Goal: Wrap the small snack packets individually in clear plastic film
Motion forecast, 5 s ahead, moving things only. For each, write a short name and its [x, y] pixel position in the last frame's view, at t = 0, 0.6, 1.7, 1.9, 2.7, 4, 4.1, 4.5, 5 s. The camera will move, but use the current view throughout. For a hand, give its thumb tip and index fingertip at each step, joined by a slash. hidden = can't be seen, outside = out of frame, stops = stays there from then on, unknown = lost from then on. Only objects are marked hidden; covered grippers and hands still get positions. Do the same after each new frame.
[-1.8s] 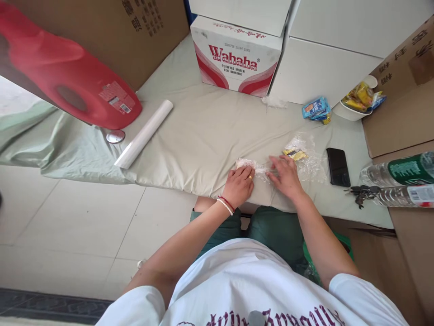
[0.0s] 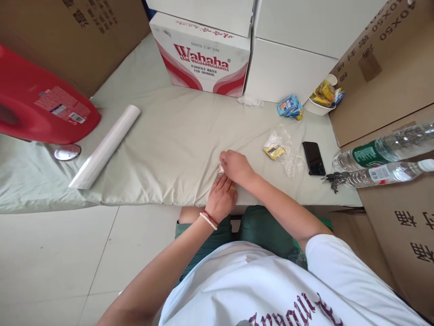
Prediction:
red snack packet in clear film: [221, 169] [235, 160] [266, 111] [270, 104] [276, 104] [279, 107] stops
yellow snack packet: [275, 151] [275, 151] [275, 151] [275, 151] [275, 151] [241, 176] [244, 175] [238, 184] [236, 184]
clear plastic film sheet: [288, 154] [288, 154] [288, 154] [288, 154] [288, 154] [248, 173] [248, 172] [240, 191] [239, 197]
left hand: [234, 189]/[237, 180] [215, 199]/[221, 194] [200, 176]/[201, 171] [200, 176]/[202, 171] [199, 176]/[202, 171] [222, 174]/[225, 159] [230, 181]/[244, 164] [202, 195]/[215, 193] [217, 187]/[216, 175]
right hand: [225, 162]/[222, 162] [239, 160]/[233, 158] unknown

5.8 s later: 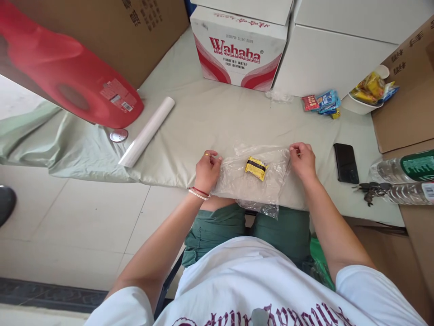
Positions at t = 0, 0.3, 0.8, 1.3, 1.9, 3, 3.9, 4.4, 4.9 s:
left hand: [220, 158]/[219, 156] [223, 170]/[217, 156] [227, 149]/[223, 157] [229, 147]/[225, 146] [238, 152]/[227, 153] [227, 162]/[221, 163] [227, 165]/[217, 160] [208, 167]/[204, 160] [221, 173]/[224, 176]
right hand: [292, 149]/[290, 149] [262, 193]/[255, 190] [267, 199]/[259, 196] [267, 197]/[258, 195] [267, 197]/[259, 195] [268, 196]/[259, 194] [268, 195]/[259, 194] [268, 196]/[259, 194] [279, 189]/[273, 188]

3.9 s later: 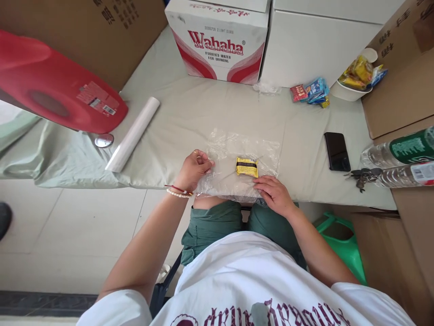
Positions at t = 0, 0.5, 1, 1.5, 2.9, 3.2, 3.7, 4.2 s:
yellow snack packet: [247, 168] [247, 168] [247, 168] [242, 169] [237, 172] [237, 172] [233, 172] [235, 177]
clear plastic film sheet: [239, 167] [238, 168] [242, 171] [240, 172] [240, 167] [243, 160] [243, 157] [240, 156]
left hand: [215, 162]/[205, 158] [197, 166]/[192, 159] [211, 172]/[214, 174] [214, 176]/[220, 167] [211, 175]/[213, 180] [211, 164]/[204, 170] [199, 161]/[198, 164] [228, 173]/[235, 168]
right hand: [259, 190]/[250, 189] [260, 190]/[251, 189] [268, 182]/[263, 182] [246, 176]/[242, 162] [269, 181]/[266, 184] [271, 166]/[277, 170] [240, 175]/[230, 171] [238, 174]/[228, 170]

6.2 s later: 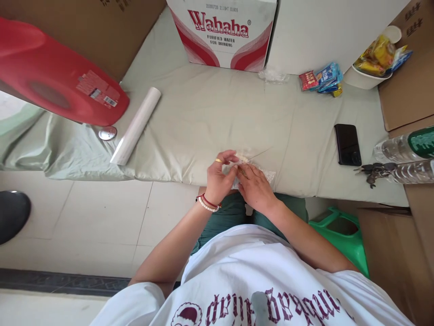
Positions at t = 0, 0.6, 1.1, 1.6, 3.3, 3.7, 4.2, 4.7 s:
yellow snack packet: [239, 166] [241, 165] [235, 166] [237, 165] [315, 93] stops
clear plastic film sheet: [244, 163] [249, 174] [239, 164] [237, 165] [315, 93] stops
crumpled clear plastic film: [273, 76] [273, 76] [273, 76] [273, 76] [273, 76] [270, 73] [268, 144] [262, 171]
left hand: [234, 166]/[235, 156] [240, 178]/[249, 168] [241, 179]/[249, 174] [220, 195]/[230, 192] [208, 155]/[207, 150] [208, 156]/[208, 151] [211, 152]/[212, 154] [251, 158]/[244, 164]
right hand: [241, 183]/[232, 169] [262, 183]/[263, 179] [242, 157]/[241, 155] [232, 169]/[234, 160] [323, 92]/[328, 87] [278, 83]/[278, 73] [274, 153]/[278, 152] [281, 174]/[281, 176]

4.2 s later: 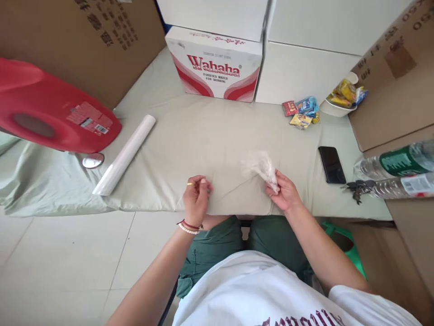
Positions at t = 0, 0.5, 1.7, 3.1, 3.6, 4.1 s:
crumpled clear plastic film: [263, 168] [260, 196] [250, 198] [236, 195] [269, 173] [277, 200]
left hand: [207, 178]/[208, 178] [248, 184]/[241, 189] [214, 181]/[214, 194] [193, 172]/[194, 180] [248, 196]/[242, 199] [270, 187]/[265, 201]
right hand: [270, 176]/[272, 175] [278, 198]/[277, 200] [288, 187]/[289, 182] [275, 190]/[277, 194] [264, 200]/[267, 197] [263, 222]/[262, 222]

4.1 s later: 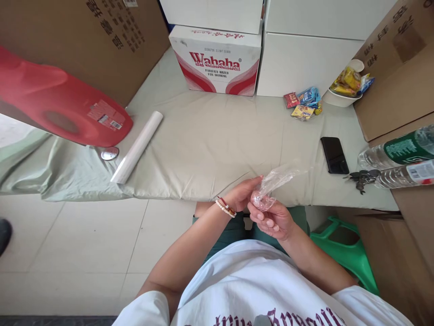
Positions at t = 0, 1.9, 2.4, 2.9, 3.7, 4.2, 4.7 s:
crumpled clear plastic film: [273, 184] [260, 195] hidden hidden hidden hidden hidden
roll of plastic film: [138, 147] [138, 147] [138, 143] [168, 160] [243, 182] [248, 187] [247, 185]
left hand: [267, 174]/[264, 188] [216, 180]/[220, 188] [129, 155]/[120, 156] [164, 173]/[178, 182] [235, 196]/[241, 209] [240, 203]/[245, 208] [240, 202]/[244, 204]
right hand: [259, 203]/[259, 205] [287, 190]/[282, 190] unknown

